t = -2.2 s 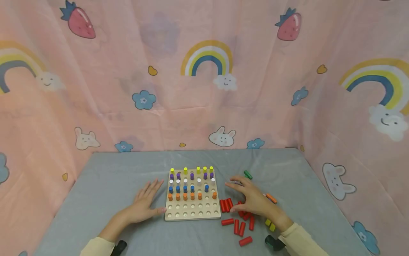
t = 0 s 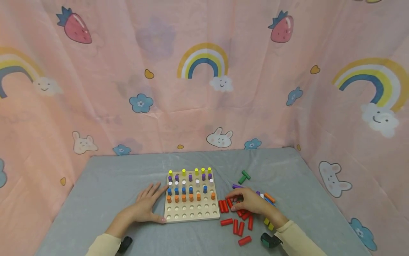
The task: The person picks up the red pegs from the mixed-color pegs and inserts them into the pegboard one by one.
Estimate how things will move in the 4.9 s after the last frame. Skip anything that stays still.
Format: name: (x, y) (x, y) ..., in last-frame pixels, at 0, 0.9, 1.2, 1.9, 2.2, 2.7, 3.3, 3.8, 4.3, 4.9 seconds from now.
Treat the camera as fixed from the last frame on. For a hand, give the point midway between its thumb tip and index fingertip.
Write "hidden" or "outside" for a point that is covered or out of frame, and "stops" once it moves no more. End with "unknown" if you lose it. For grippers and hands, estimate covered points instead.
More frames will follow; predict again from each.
red wooden peg: (230, 203) (230, 204) (228, 203) (220, 201) (211, 205) (204, 211) (203, 212) (202, 213) (195, 212) (184, 209)
right hand: (233, 202) (233, 201) (232, 200) (224, 199) (221, 198) (211, 208) (205, 213) (203, 214) (198, 212) (188, 209)

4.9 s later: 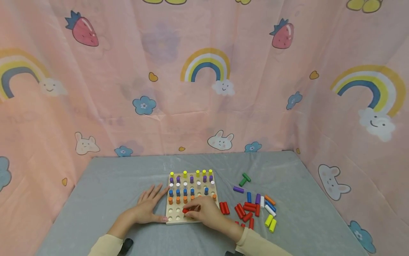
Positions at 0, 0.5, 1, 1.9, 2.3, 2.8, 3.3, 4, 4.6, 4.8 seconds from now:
red wooden peg: (186, 210) (181, 209) (177, 206) (172, 205) (171, 206) stops
right hand: (190, 211) (185, 209) (181, 206) (176, 205) (176, 206) (175, 206) (176, 206) (178, 204) (193, 205) (201, 205)

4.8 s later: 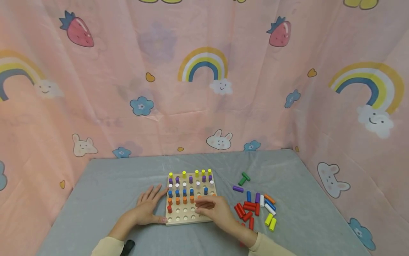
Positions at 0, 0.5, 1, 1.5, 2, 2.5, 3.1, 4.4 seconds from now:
right hand: (201, 205) (217, 200) (225, 198) (229, 200) (230, 203) stops

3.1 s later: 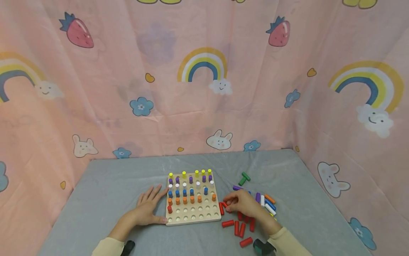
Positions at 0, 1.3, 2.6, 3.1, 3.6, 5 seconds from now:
red wooden peg: (226, 206) (226, 206) (217, 208) (213, 210) (209, 210) (196, 207)
right hand: (230, 204) (231, 204) (221, 207) (218, 210) (215, 210) (201, 206)

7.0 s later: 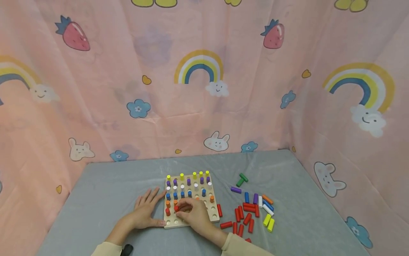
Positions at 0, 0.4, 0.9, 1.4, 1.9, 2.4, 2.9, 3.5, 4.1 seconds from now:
right hand: (182, 209) (181, 209) (181, 209) (180, 209) (182, 207) (191, 209) (207, 206) (221, 199) (223, 205)

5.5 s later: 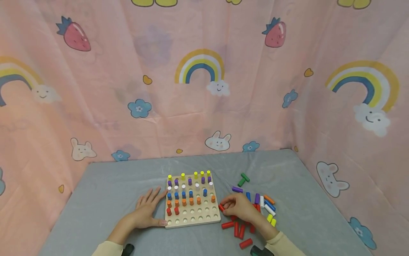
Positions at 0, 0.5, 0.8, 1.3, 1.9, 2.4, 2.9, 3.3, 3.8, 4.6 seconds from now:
red wooden peg: (222, 208) (222, 209) (221, 209) (220, 206) (215, 206) (208, 205) (204, 206) (198, 207) (192, 207) (187, 206)
right hand: (227, 208) (228, 209) (227, 209) (226, 206) (220, 206) (214, 206) (208, 206) (202, 207) (196, 208) (192, 207)

